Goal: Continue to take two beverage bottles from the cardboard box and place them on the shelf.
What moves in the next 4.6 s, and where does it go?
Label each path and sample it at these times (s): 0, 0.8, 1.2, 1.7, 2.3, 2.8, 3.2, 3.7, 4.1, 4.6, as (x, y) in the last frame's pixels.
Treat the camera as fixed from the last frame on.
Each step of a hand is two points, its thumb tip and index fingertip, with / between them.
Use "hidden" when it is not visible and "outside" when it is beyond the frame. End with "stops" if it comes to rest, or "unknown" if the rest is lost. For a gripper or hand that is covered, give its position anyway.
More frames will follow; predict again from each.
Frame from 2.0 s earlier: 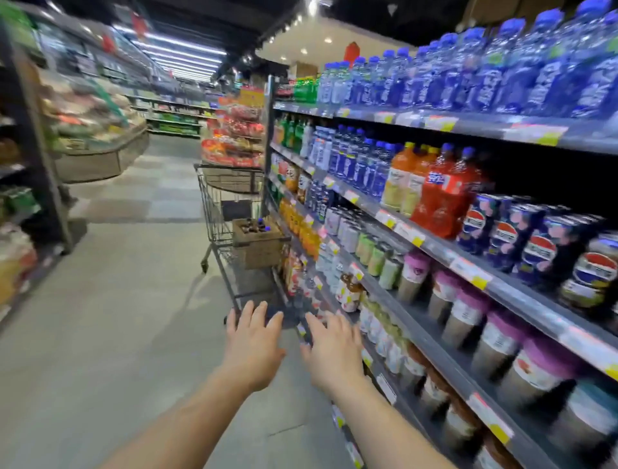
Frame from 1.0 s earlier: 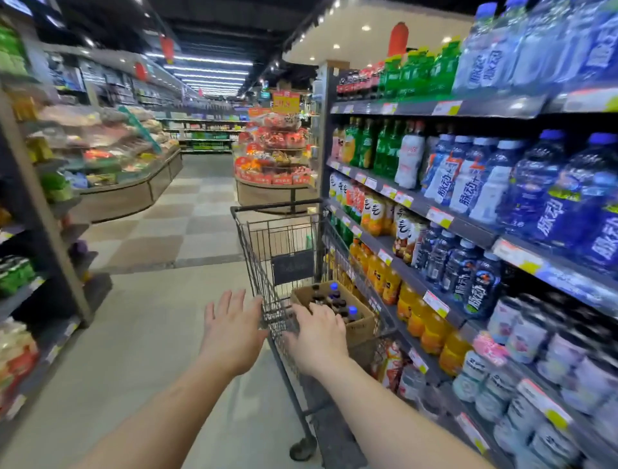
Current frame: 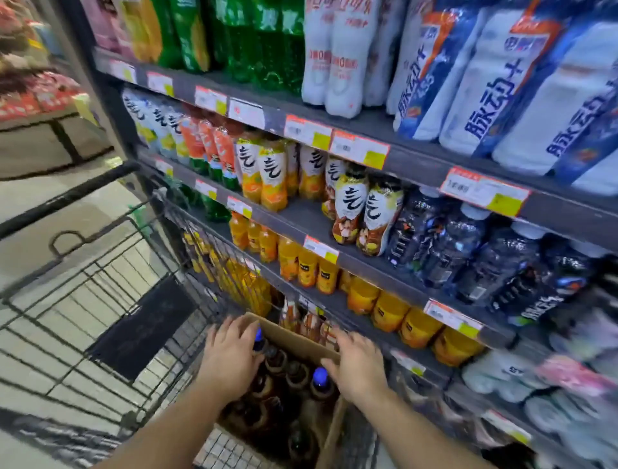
blue-capped Pepsi bottle: (259, 347) (256, 344) (256, 340) (286, 303) hidden hidden hidden hidden hidden hidden
blue-capped Pepsi bottle: (322, 386) (316, 377) (316, 372) (344, 363) hidden hidden hidden hidden hidden hidden
left hand: (263, 350)/(257, 315) (242, 366)/(253, 339) (248, 351)/(254, 331) (309, 293)/(308, 275) unknown
right hand: (321, 355)/(333, 323) (316, 395)/(317, 379) (321, 378)/(322, 362) (358, 355)/(377, 355) unknown

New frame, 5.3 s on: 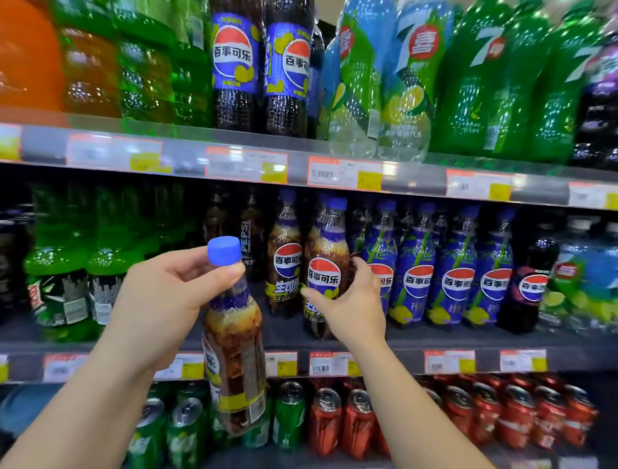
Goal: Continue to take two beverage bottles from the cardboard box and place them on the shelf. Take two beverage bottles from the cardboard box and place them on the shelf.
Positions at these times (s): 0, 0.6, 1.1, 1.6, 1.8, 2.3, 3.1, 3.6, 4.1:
blue-capped Pepsi bottle: (234, 346) (280, 277) (291, 270) (290, 272) (287, 267) (285, 268) hidden hidden hidden
left hand: (237, 268)/(237, 250) (286, 215)/(288, 201) (308, 207)/(304, 199) (293, 272)/(274, 252) (297, 316)/(271, 295) (251, 333)/(225, 305) unknown
right hand: (306, 287)/(353, 259) (326, 318)/(347, 299) (282, 354)/(284, 314) (283, 351)/(280, 313) (281, 355)/(280, 326) (244, 363)/(245, 352) unknown

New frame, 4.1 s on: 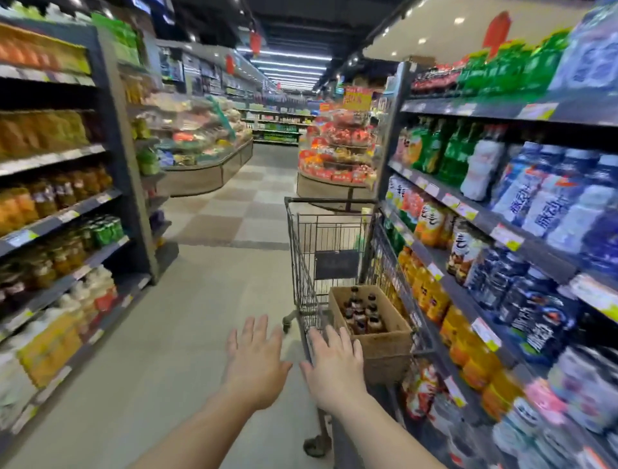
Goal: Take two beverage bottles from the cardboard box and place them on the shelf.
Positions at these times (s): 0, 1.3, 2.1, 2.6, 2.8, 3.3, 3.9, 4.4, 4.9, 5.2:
black-capped Pepsi bottle: hidden (350, 297) (350, 316) (353, 297) (357, 273) (418, 262) hidden hidden hidden hidden
black-capped Pepsi bottle: hidden (358, 311) (358, 320) (361, 299) (367, 282) (422, 263) hidden hidden hidden hidden
left hand: (291, 351)/(278, 316) (351, 290)/(362, 285) (346, 315)/(352, 314) (352, 302)/(358, 301) (357, 279)/(366, 281) (437, 270)/(449, 265) unknown
right hand: (302, 352)/(314, 320) (369, 302)/(385, 304) (357, 324)/(363, 327) (358, 304)/(363, 306) (365, 290)/(375, 292) (446, 276)/(455, 285) unknown

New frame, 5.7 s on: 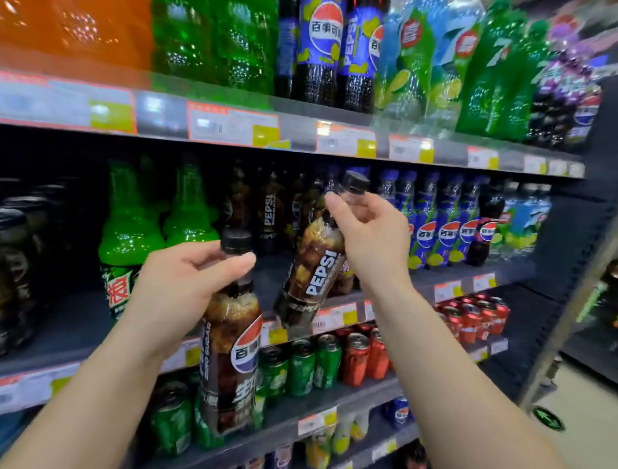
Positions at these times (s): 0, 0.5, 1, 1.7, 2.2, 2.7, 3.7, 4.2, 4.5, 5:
black-capped Pepsi bottle: (232, 343) (289, 335) (266, 349) (250, 346) (262, 298) (271, 240) (257, 232) (252, 220) stops
black-capped Pepsi bottle: (317, 259) (290, 242) (297, 239) (282, 225) (290, 217) stops
left hand: (252, 259)/(254, 257) (300, 253)/(279, 257) (269, 269)/(266, 274) (250, 268)/(252, 268) (274, 220)/(268, 217) (299, 196)/(299, 182) (248, 306)/(238, 274) (253, 308)/(236, 282) (261, 305)/(239, 277) (264, 311)/(235, 287)
right hand: (326, 195)/(335, 205) (283, 192)/(288, 189) (292, 261)/(309, 227) (263, 277)/(270, 264) (275, 272)/(270, 255) (260, 284)/(271, 252) (258, 302)/(249, 274) (241, 293)/(238, 262) stops

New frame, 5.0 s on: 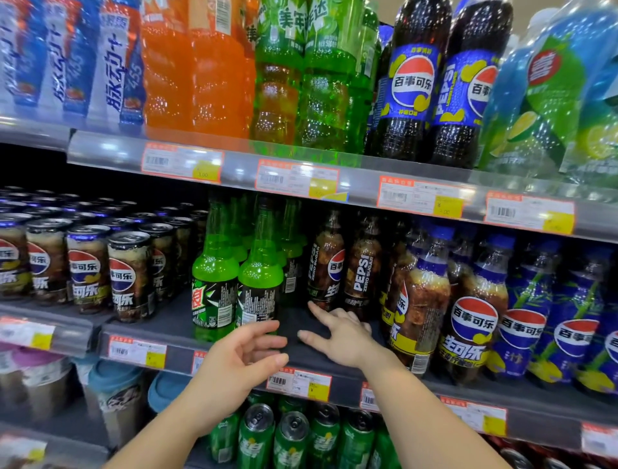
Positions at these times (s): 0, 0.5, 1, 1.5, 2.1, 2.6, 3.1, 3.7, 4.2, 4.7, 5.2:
left hand: (291, 361)/(279, 326) (191, 390)/(186, 347) outside unknown
right hand: (299, 330)/(309, 301) (275, 335)/(280, 304) outside outside unknown

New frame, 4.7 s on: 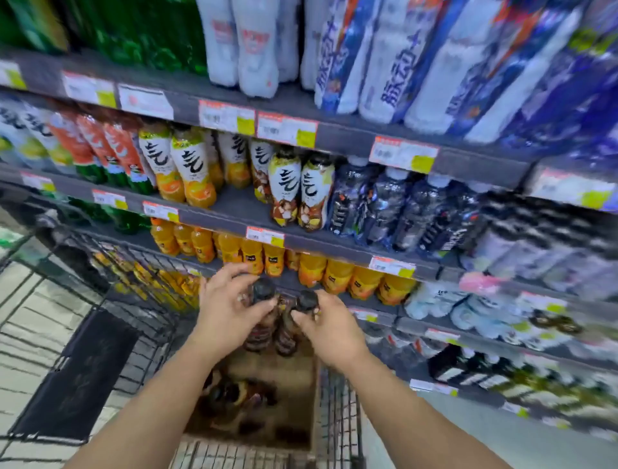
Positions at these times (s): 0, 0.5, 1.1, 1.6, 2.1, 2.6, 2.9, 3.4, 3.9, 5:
black-capped Pepsi bottle: (260, 317) outside hidden hidden outside outside outside outside outside outside
black-capped Pepsi bottle: (294, 324) outside hidden hidden hidden outside outside outside outside outside
left hand: (275, 300)/(264, 287) outside unknown
right hand: (291, 309)/(299, 300) outside unknown

